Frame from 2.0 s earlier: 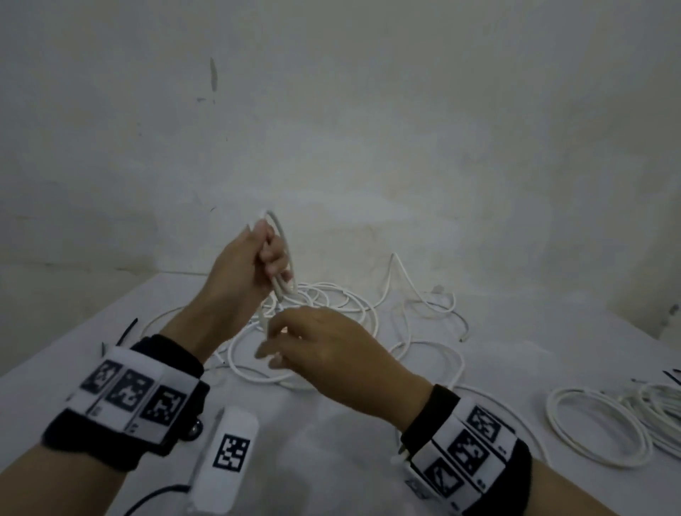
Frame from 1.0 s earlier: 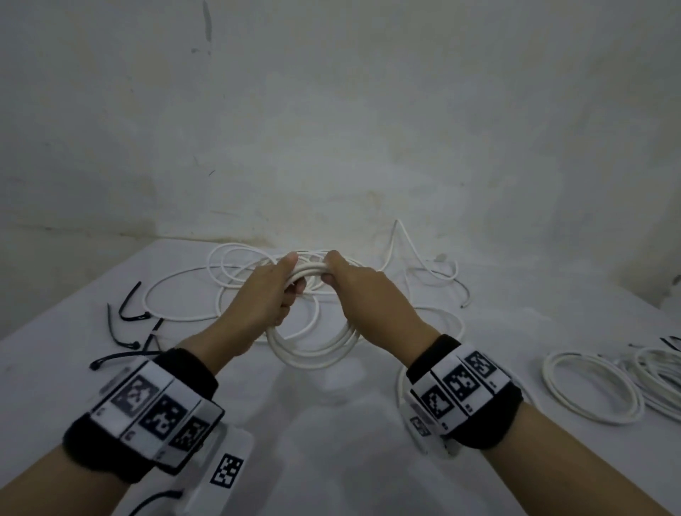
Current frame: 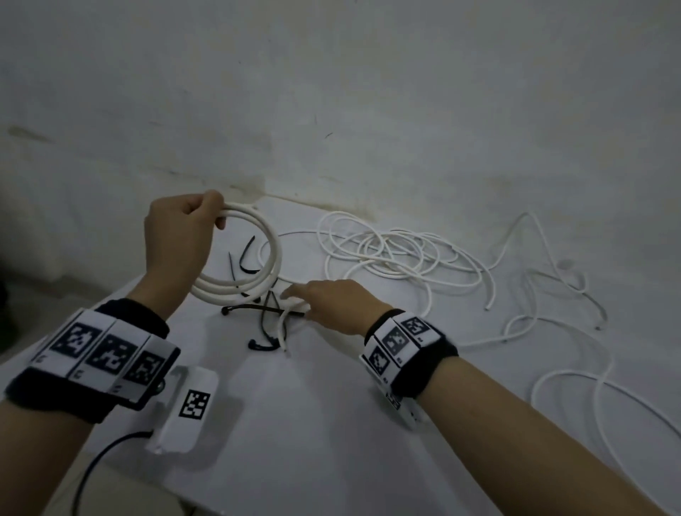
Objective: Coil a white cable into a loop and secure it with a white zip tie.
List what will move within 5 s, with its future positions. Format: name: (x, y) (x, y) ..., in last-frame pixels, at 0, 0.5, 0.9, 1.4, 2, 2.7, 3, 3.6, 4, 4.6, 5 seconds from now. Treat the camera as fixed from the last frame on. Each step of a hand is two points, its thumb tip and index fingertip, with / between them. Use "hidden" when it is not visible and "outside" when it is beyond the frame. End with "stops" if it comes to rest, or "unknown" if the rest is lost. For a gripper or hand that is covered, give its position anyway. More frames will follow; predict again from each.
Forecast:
white cable: (234, 253) (234, 269) (252, 267) (417, 275) (515, 338) (546, 345) (554, 354) (547, 355) (543, 358) stops
white zip tie: (289, 304) (288, 283) (340, 251) (517, 296) (550, 315) (573, 292) (588, 305) (582, 301) (582, 305) (575, 307) (576, 313)
left hand: (214, 197)/(220, 229) (216, 213)/(229, 244) (236, 211)/(249, 240) (423, 212)/(411, 246) (514, 271)/(518, 291) (571, 288)/(554, 283) (584, 297)/(565, 305) (576, 291)/(557, 295) (582, 297)/(559, 300) (574, 292)/(556, 298) (580, 301)/(561, 305)
right hand: (302, 308)/(282, 292) (299, 290)/(298, 288) (353, 236)/(358, 240) (492, 297)/(508, 308) (553, 322)/(534, 307) (596, 294)/(584, 293) (603, 296)/(604, 296) (595, 301)/(602, 304) (596, 300)/(594, 302) (585, 299)/(596, 301) (583, 303)/(598, 306)

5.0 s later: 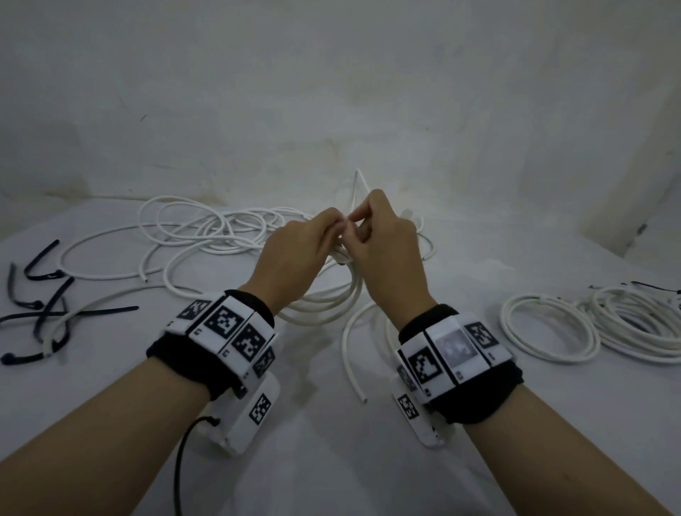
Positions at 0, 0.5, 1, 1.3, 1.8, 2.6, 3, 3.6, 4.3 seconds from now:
white cable: (322, 287) (324, 286) (311, 282) (311, 278) (303, 276) (268, 274) (285, 275) (397, 222) (564, 287)
white zip tie: (344, 234) (338, 233) (334, 233) (339, 233) (346, 197) (310, 201) (308, 199) (380, 163) (533, 257)
left hand: (341, 221)/(341, 232) (334, 218)/(333, 238) (325, 220)/(332, 236) (334, 218)/(357, 220) (351, 241)/(335, 251) (323, 225)/(302, 203) (324, 209)/(309, 198) (385, 162)/(368, 163) (530, 319)/(512, 260)
right hand: (344, 222)/(353, 221) (336, 222)/(345, 220) (338, 206)/(346, 217) (332, 198)/(334, 224) (343, 167)/(353, 183) (307, 185)/(298, 198) (307, 171)/(307, 183) (404, 201)/(401, 180) (583, 289)/(560, 253)

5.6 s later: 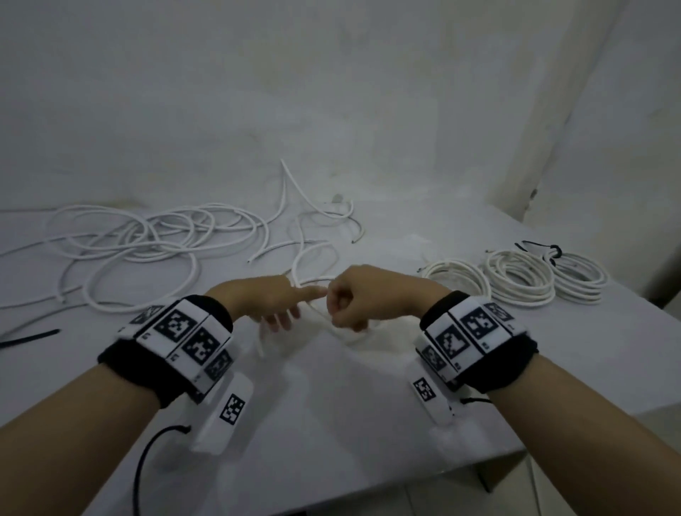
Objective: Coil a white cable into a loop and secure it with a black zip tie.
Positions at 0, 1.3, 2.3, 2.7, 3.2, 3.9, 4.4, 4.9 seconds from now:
white cable: (314, 298) (244, 225) (248, 245) (245, 249) (238, 279) (225, 259) (93, 164) (246, 219)
left hand: (324, 287)/(300, 316) (137, 179)/(150, 184) (130, 177)/(176, 192) (91, 192)/(142, 187) (157, 174)/(191, 209) (97, 104)/(95, 144) outside (118, 182)/(129, 209)
right hand: (337, 323)/(337, 322) (227, 166)/(218, 164) (198, 166)/(177, 145) (213, 157)/(207, 170) (207, 197)/(208, 211) (151, 168)/(173, 113) (219, 215)/(240, 242) (247, 129)/(229, 145)

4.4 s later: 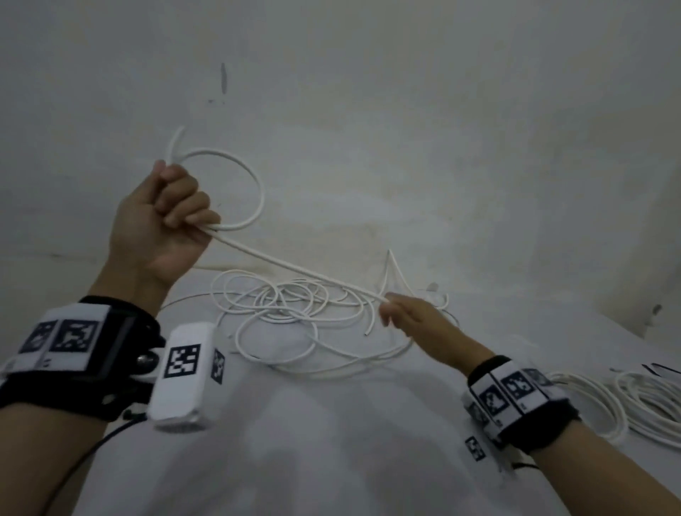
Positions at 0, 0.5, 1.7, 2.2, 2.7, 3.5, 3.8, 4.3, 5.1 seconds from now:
white cable: (250, 239) (349, 294) (270, 266) (331, 325) (325, 346) (341, 345) (334, 354) (283, 339) (116, 303)
black zip tie: (128, 378) (128, 378) (128, 378) (128, 378) (128, 378) (128, 378) (128, 378) (128, 378) (158, 374)
left hand: (193, 167)/(207, 178) (315, 270)/(322, 290) (243, 248)/(254, 252) (313, 272)/(301, 302) (295, 269)/(310, 323) (325, 299)/(347, 326) (321, 315)/(332, 333) (278, 282)/(274, 312) (98, 251)/(118, 287)
right hand: (376, 302)/(387, 325) (400, 237)/(387, 248) (367, 327)/(379, 333) (399, 292)/(407, 273) (346, 303)/(322, 285) (345, 307)/(353, 303) (357, 318)/(342, 308) (292, 303)/(291, 292) (201, 369)/(209, 356)

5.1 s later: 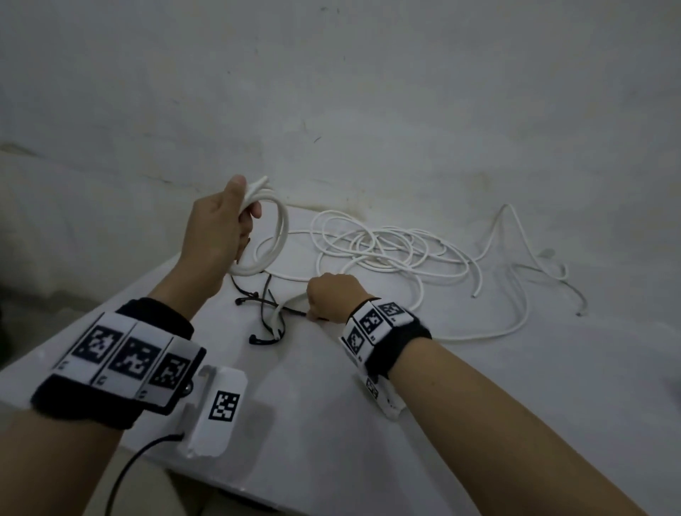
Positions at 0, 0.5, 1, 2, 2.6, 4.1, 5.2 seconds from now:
white cable: (255, 232) (292, 241) (373, 254) (469, 288) (493, 316) (492, 321) (487, 320)
black zip tie: (279, 306) (332, 291) (470, 279) (590, 278) (566, 288) (577, 314) (559, 298)
left hand: (239, 174)/(259, 215) (274, 190)/(296, 231) (368, 206)/(391, 245) (468, 256)/(482, 270) (510, 273)/(505, 299) (519, 279)/(506, 292) (509, 273)/(513, 293)
right hand: (311, 307)/(317, 296) (363, 282)/(374, 291) (437, 266)/(436, 247) (528, 277)/(537, 274) (517, 280)/(525, 259) (523, 278)/(528, 281) (515, 272)/(515, 280)

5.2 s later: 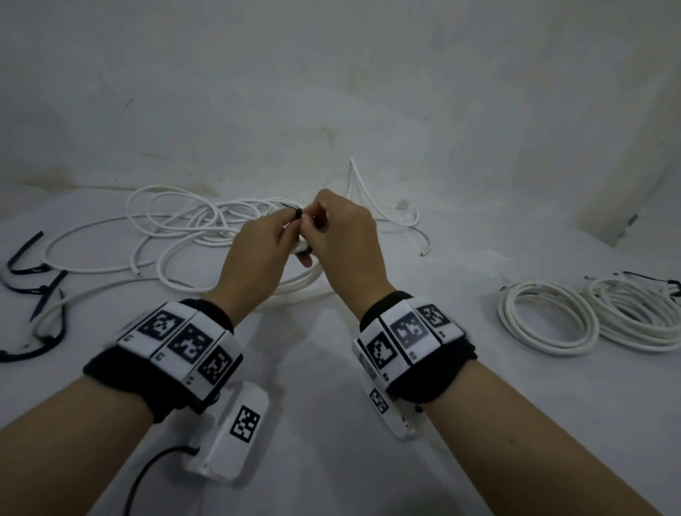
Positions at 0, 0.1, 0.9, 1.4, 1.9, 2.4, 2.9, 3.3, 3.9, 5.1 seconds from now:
white cable: (289, 270) (290, 263) (292, 255) (290, 253) (314, 257) (361, 237) (477, 260) (556, 294) (547, 317) (555, 317)
black zip tie: (300, 223) (305, 222) (316, 183) (317, 188) (335, 177) (362, 174) (468, 215) (556, 257) (542, 285) (539, 284)
left hand: (303, 215)/(313, 236) (302, 214)/(314, 234) (314, 213)/(299, 232) (329, 233)/(315, 204) (348, 212)/(331, 191) (385, 169)/(383, 169) (479, 235)/(466, 211) (504, 281)/(492, 283) (567, 345)/(533, 274) (361, 292)/(353, 277)
right hand: (308, 213)/(311, 222) (301, 202)/(313, 211) (313, 143)/(314, 156) (311, 139)/(318, 154) (332, 132)/(326, 153) (392, 194)/(381, 175) (507, 222)/(490, 200) (605, 273)/(580, 247) (558, 306)/(562, 288) (392, 261)/(375, 240)

